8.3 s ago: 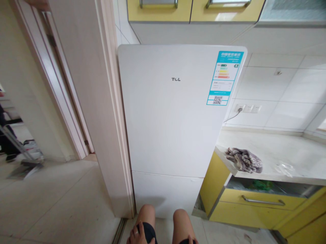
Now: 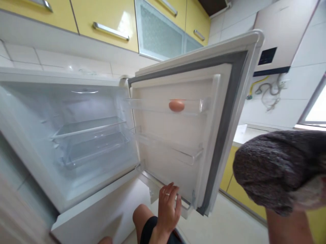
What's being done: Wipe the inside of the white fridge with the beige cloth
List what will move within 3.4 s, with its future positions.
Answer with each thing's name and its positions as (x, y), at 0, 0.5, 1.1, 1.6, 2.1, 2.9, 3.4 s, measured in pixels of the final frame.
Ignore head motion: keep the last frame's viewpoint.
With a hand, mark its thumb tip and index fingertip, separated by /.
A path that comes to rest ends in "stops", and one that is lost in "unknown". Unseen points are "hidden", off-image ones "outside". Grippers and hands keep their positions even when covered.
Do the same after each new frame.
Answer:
grey-beige cloth: hidden (217, 168) (149, 155) (153, 169) (165, 171) (176, 174) (153, 167)
white upper fridge door: (182, 132) (179, 126) (182, 119) stops
left hand: (178, 198)/(182, 187) (194, 196)/(191, 177) (149, 241)/(150, 226) outside outside outside outside

